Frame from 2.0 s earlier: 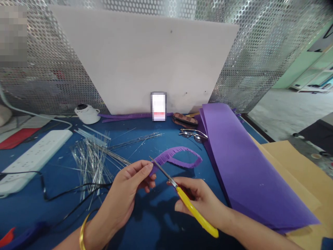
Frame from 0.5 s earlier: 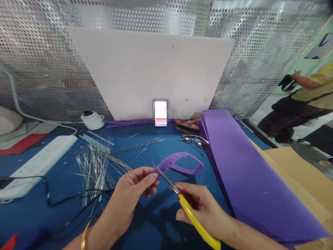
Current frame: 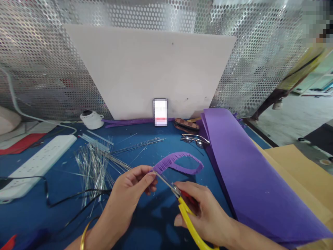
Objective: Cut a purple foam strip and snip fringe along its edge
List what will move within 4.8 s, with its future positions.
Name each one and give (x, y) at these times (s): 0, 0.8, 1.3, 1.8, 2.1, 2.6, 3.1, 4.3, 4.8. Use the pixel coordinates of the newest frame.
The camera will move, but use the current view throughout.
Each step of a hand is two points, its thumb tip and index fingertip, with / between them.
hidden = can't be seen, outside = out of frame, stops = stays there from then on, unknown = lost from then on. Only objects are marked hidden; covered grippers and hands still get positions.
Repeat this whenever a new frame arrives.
left hand: (158, 172)/(158, 176) (157, 171)/(156, 175) (159, 173)/(158, 177) (152, 166)/(158, 176) (160, 171)/(159, 176) stops
right hand: (171, 222)/(174, 202) (169, 217)/(180, 208) (169, 218)/(175, 207) (171, 216)/(174, 207) (170, 215)/(175, 205) (172, 221)/(173, 202) (173, 217)/(171, 194) (169, 218)/(172, 203) (168, 216)/(173, 203)

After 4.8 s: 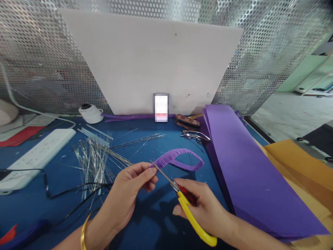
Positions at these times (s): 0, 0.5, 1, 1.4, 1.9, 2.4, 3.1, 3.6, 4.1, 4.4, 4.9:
right hand: (167, 211)/(173, 198) (170, 211)/(177, 204) (171, 212)/(175, 203) (170, 211)/(177, 203) (169, 211)/(180, 203) (171, 209)/(185, 204) (170, 212)/(180, 206) (172, 214)/(172, 202) (172, 212)/(174, 205) (173, 213)/(170, 199) (170, 212)/(174, 201)

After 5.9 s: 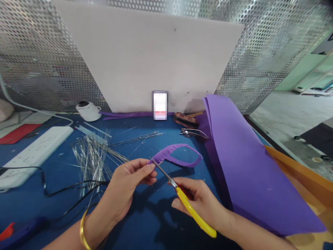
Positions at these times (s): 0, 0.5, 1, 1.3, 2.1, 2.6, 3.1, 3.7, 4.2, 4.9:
right hand: (168, 204)/(169, 194) (169, 205)/(172, 198) (169, 205)/(170, 199) (172, 207)/(169, 196) (168, 205)/(177, 201) (169, 204)/(172, 197) (168, 209)/(171, 196) (168, 207)/(172, 199) (171, 202)/(168, 193) (167, 207)/(172, 199)

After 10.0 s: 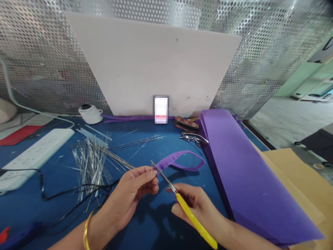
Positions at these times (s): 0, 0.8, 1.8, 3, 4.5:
left hand: (160, 172)/(157, 179) (161, 171)/(158, 175) (158, 171)/(157, 174) (160, 171)/(158, 176) (178, 148)/(177, 142)
right hand: (168, 210)/(170, 204) (168, 208)/(168, 202) (168, 209)/(174, 209) (169, 209)/(178, 208) (186, 209)/(179, 196)

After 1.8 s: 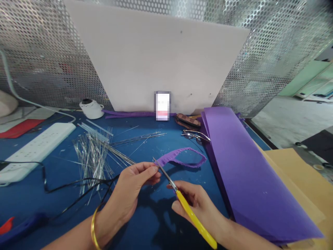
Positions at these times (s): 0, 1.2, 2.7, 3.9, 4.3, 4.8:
fringed purple foam strip: (178, 152) (177, 153) (178, 149) (144, 118) hidden hidden
bundle of purple foam strips: (133, 114) (133, 114) (133, 114) (136, 114) (135, 107) (120, 91)
left hand: (160, 167)/(158, 170) (161, 167)/(159, 172) (179, 145)/(178, 139) (130, 117)/(130, 113) (126, 111)/(125, 109) (114, 97)/(114, 96)
right hand: (168, 204)/(175, 205) (170, 205)/(179, 204) (186, 204)/(180, 192) (186, 204)/(177, 191) stops

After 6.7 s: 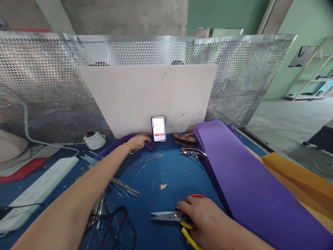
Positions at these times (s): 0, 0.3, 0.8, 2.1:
yellow and red handled scissors: (181, 218) (181, 219) (180, 218) (183, 208)
brown patterned glasses case: (184, 139) (184, 139) (184, 139) (174, 157)
left hand: (150, 144)/(151, 140) (150, 144)/(149, 141) (160, 141)/(159, 138) (167, 155)/(166, 155)
right hand: (192, 231)/(182, 216) (191, 231)/(182, 216) (190, 232)/(182, 215) (194, 229)/(188, 211)

